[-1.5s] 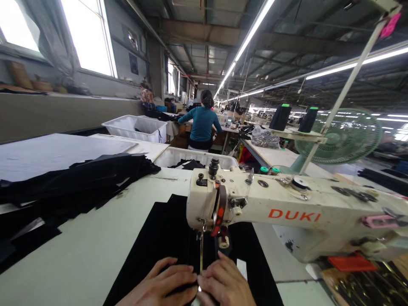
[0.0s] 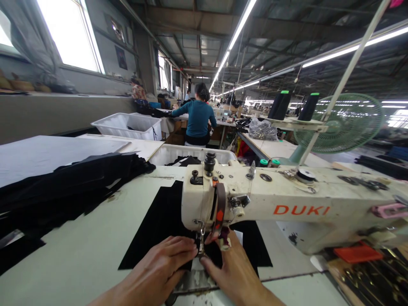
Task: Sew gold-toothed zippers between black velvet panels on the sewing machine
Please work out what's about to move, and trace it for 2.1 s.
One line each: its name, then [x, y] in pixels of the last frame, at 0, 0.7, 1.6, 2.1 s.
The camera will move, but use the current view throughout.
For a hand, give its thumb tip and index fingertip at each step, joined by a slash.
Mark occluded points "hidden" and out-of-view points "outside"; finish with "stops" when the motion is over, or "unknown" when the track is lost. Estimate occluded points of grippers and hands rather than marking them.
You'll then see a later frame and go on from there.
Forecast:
left hand: [178, 264]/[201, 254] [178, 265]/[202, 255] [184, 265]/[211, 256] [188, 257]/[209, 241]

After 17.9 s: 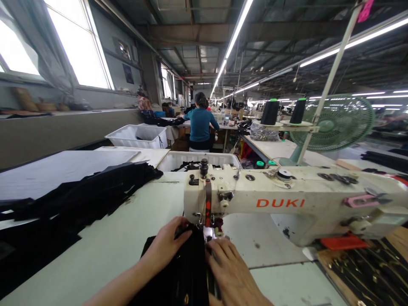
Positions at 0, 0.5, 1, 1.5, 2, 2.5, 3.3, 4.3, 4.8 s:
black velvet panel with pocket and white label: [177, 276] [166, 270] [167, 270] [168, 259] [170, 258] [167, 258] hidden [154, 300] [153, 299]
gold-toothed black zipper: [210, 285] [205, 280] [204, 277] [204, 265] [205, 265] [206, 262] [206, 304] outside outside
left hand: [187, 232]/[191, 225] [195, 276]/[202, 252] [192, 272]/[203, 249] [189, 264]/[202, 245] [189, 261]/[203, 240] [189, 263]/[203, 239] unknown
right hand: [199, 294]/[200, 253] [199, 277]/[200, 255] [203, 279]/[200, 256] [196, 276]/[200, 246] [201, 272]/[202, 244] [202, 270]/[202, 245] outside outside outside

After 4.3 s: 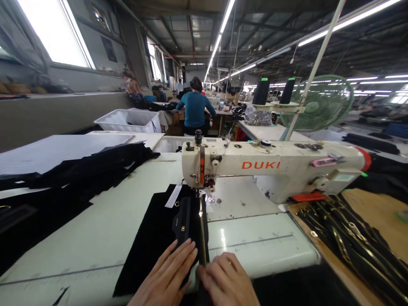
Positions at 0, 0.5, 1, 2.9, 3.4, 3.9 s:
black velvet panel with pocket and white label: [163, 238] [163, 238] [163, 238] [169, 221] [171, 211] [171, 213]
gold-toothed black zipper: [203, 245] [203, 244] [203, 242] [203, 227] [202, 216] [202, 215]
right hand: [209, 269]/[200, 272] [212, 251]/[205, 241] [221, 261]/[207, 250] [209, 213]/[195, 206] [212, 207]/[198, 201] [208, 201]/[201, 199]

